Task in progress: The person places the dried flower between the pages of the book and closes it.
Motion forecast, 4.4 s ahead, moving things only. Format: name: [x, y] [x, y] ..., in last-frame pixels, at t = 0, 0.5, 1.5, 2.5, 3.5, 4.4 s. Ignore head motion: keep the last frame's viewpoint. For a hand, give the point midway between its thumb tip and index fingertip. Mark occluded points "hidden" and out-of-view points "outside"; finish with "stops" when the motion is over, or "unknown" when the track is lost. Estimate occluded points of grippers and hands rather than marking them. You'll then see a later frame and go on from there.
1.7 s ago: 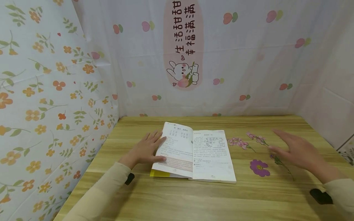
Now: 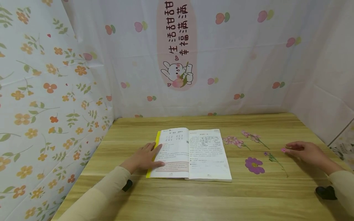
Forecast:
small pink dried flower: [285, 150] [285, 150] [285, 149] [275, 141] [227, 139] [195, 151]
right hand: [289, 148] [287, 148] [287, 149] [278, 140] [228, 137] [196, 148]

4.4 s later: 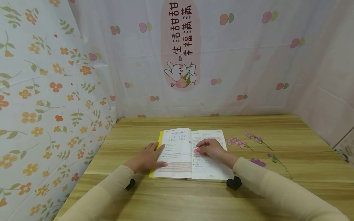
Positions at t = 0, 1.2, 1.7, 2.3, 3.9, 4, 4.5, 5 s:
right hand: [199, 149] [206, 141] [214, 132] unknown

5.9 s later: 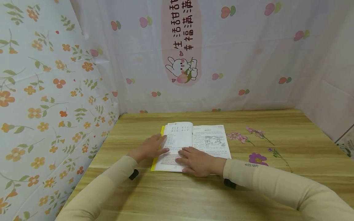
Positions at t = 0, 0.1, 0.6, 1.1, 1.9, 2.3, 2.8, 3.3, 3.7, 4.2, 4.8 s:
dried sprig with purple bud and green leaves: [276, 154] [276, 154] [276, 154] [276, 154] [276, 154] [276, 154] [276, 154] [276, 154] [276, 153] [276, 153] [270, 147]

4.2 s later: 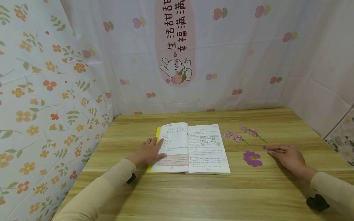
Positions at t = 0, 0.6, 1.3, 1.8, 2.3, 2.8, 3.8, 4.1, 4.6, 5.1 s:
dried sprig with purple bud and green leaves: [269, 150] [264, 144] [234, 136] [214, 134] [197, 138] [192, 143] stops
right hand: [272, 151] [266, 143] [238, 133] [216, 136] [199, 139] [195, 144] [202, 135] [208, 129] [213, 128] [213, 129]

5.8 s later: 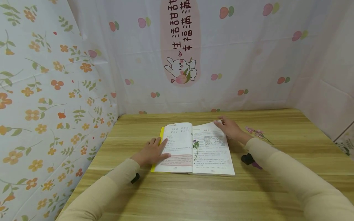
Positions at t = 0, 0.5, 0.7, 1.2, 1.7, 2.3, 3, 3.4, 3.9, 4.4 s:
right hand: [218, 119] [222, 115] [216, 119] [198, 135] [184, 153] [181, 160] [181, 163] [181, 165] [181, 160] [204, 145]

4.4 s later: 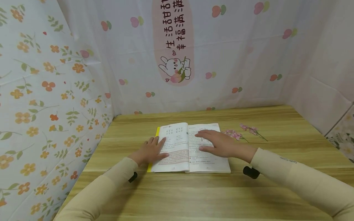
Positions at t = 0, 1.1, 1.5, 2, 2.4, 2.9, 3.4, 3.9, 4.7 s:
large purple dried flower: [253, 156] [253, 156] [253, 156] [254, 156] [254, 156] [254, 155] [248, 143] [231, 136] [202, 140]
right hand: [199, 143] [260, 142] [261, 151] [260, 155] [259, 156] [258, 153] [251, 142] [235, 135] [205, 134]

